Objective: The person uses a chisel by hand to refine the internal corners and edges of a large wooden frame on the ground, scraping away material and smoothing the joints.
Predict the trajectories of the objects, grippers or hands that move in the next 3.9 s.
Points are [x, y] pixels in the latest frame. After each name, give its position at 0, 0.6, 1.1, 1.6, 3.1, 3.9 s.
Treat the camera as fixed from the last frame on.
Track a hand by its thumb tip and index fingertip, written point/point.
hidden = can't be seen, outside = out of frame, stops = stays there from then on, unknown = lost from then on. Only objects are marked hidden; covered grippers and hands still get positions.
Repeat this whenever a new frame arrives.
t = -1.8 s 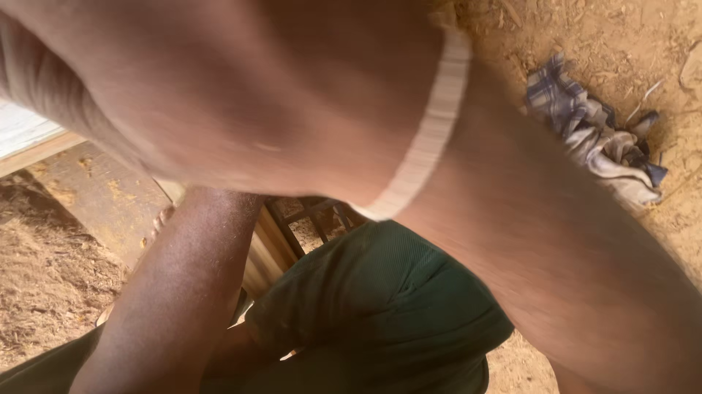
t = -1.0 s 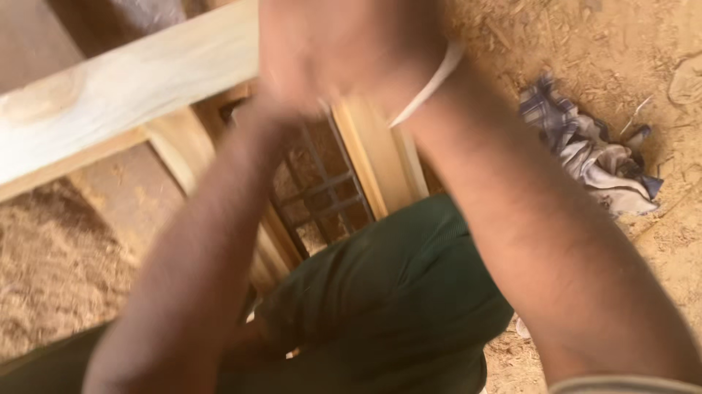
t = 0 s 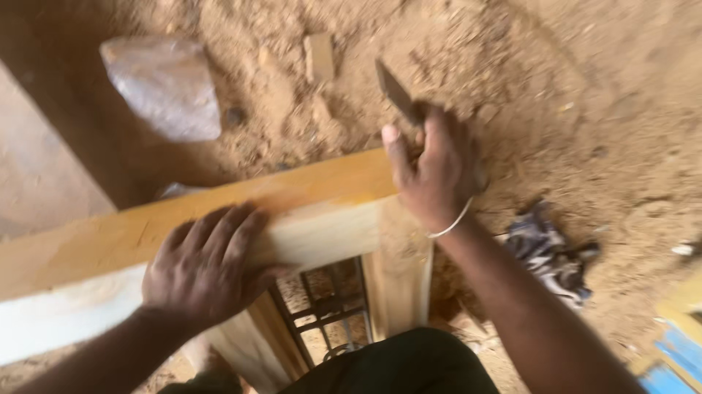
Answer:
wide chisel with wooden handle: [422, 123] [412, 122] [416, 205] [420, 348] [428, 345] [424, 328]
left hand: [280, 273]/[257, 211] [269, 254]/[237, 207] [396, 374]/[347, 327] [413, 322]/[370, 287] [409, 311]/[384, 275] [402, 298]/[382, 263]
right hand: [394, 130]/[414, 117] [387, 112]/[397, 116] [401, 215]/[396, 183] [418, 381]/[407, 319] [407, 381]/[416, 308] [399, 362]/[404, 293]

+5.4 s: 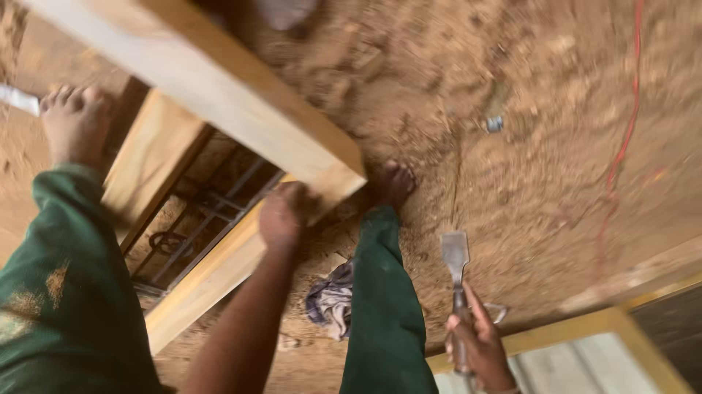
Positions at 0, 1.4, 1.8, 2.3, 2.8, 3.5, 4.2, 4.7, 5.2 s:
wide chisel with wooden handle: [460, 301] [297, 253] [305, 239] [310, 234] [297, 249] [306, 232] [289, 229] [282, 239] [285, 224]
left hand: [315, 196]/[304, 194] [296, 243]/[291, 217] [306, 222]/[308, 200] [310, 217]/[312, 197] [300, 238]/[294, 214] [306, 215]/[309, 200] [294, 223]/[284, 204] [293, 229]/[282, 210] [292, 212]/[286, 199]
right hand: [451, 317]/[465, 281] [283, 264]/[303, 237] [275, 238]/[298, 218] [280, 230]/[307, 212] [279, 259]/[309, 237] [277, 234]/[299, 214] [277, 254]/[294, 207] [270, 267]/[281, 225] [275, 254]/[278, 213]

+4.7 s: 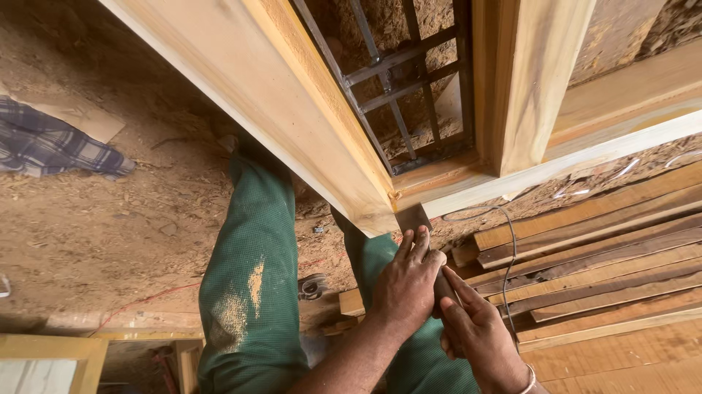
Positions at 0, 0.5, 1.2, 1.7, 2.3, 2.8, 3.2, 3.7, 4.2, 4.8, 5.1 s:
wide chisel with wooden handle: [441, 282] [435, 266] [448, 277] [435, 265] [440, 281] [428, 262] [446, 284] [449, 276] [442, 276] [447, 279] [441, 281]
left hand: [429, 271]/[438, 254] [428, 254]/[434, 244] [432, 268]/[438, 244] [431, 243]/[428, 244] [429, 259]/[432, 254] [425, 239]/[426, 239] [431, 268]/[434, 250] [439, 259]/[438, 250] [431, 250]/[430, 255] [433, 259]/[435, 244] [434, 261]/[434, 254]
right hand: [441, 298]/[444, 272] [436, 285]/[437, 252] [448, 293]/[446, 266] [432, 281]/[435, 250] [438, 297]/[440, 269] [431, 281]/[434, 251] [448, 302]/[447, 270] [451, 290]/[447, 265] [440, 292]/[441, 265] [446, 292]/[447, 265] [440, 295]/[443, 269]

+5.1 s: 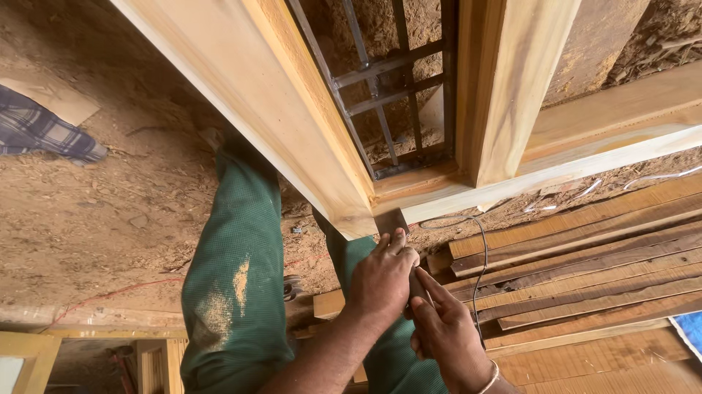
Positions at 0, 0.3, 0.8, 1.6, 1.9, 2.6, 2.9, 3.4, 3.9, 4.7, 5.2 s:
wide chisel with wooden handle: [416, 285] [426, 277] [413, 286] [414, 283] [410, 278] [413, 279] [410, 276] [426, 280] [401, 276] [388, 276] [396, 274]
left hand: [410, 265]/[411, 258] [420, 261]/[414, 250] [406, 261]/[408, 264] [403, 264]/[406, 254] [399, 254]/[401, 255] [404, 255]/[405, 254] [403, 247]/[404, 252] [408, 256]/[414, 248] [396, 249]/[398, 247] [385, 254]/[386, 244] [401, 270]/[406, 260]
right hand: [414, 298]/[419, 273] [427, 290]/[423, 264] [409, 299]/[416, 274] [411, 299]/[414, 272] [406, 295]/[411, 265] [410, 294]/[411, 264] [405, 290]/[410, 263] [423, 298]/[426, 266] [401, 292]/[404, 262] [412, 287]/[389, 261] [411, 287]/[386, 270]

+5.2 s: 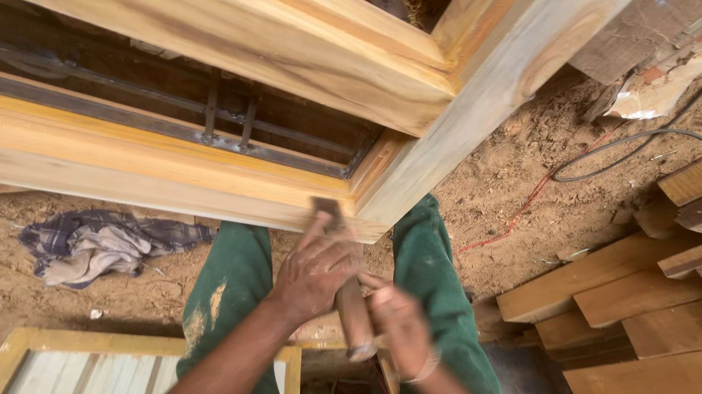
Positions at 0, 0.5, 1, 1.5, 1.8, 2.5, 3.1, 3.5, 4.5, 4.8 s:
wide chisel with wooden handle: [344, 279] [400, 176] [381, 169] [362, 162] [351, 158] [371, 184] [322, 158] [329, 165] [296, 166] [260, 150]
left hand: [355, 272]/[357, 260] [447, 172]/[413, 160] [441, 225]/[430, 205] [441, 218]/[435, 181] [411, 155]/[396, 141] [419, 186]/[402, 166] [307, 126]/[332, 131] [312, 133]/[333, 138] [298, 130]/[303, 144] [286, 99]/[278, 110]
right hand: [376, 290]/[356, 274] [500, 205]/[482, 175] [360, 223]/[366, 182] [333, 189]/[366, 177] unknown

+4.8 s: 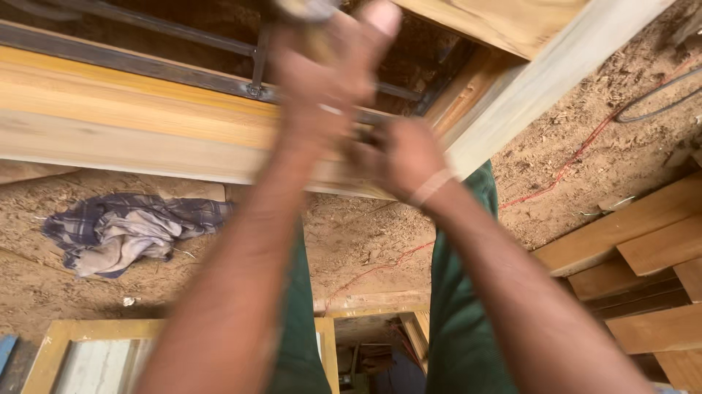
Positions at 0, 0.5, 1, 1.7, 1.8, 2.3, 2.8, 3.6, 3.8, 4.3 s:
wide chisel with wooden handle: [335, 88] [425, 237] [276, 211] [362, 178] [420, 210] [447, 204] [433, 222] [508, 253] [517, 249] [551, 235]
left hand: [386, 9]/[367, 29] [438, 287]/[445, 292] [297, 283]/[316, 281] [413, 222]/[411, 208] [454, 290]/[457, 273] [463, 289]/[467, 273] [419, 288]/[452, 291] [535, 150]/[494, 87] [555, 133]/[523, 74] [625, 42]/[609, 13]
right hand: [351, 146]/[360, 150] [408, 191]/[419, 177] [278, 183]/[291, 154] [368, 174]/[385, 145] [400, 175]/[413, 139] [445, 183]/[462, 155] [414, 203]/[422, 183] [495, 237]/[507, 224] [502, 228]/[507, 219] [535, 213]/[542, 197]

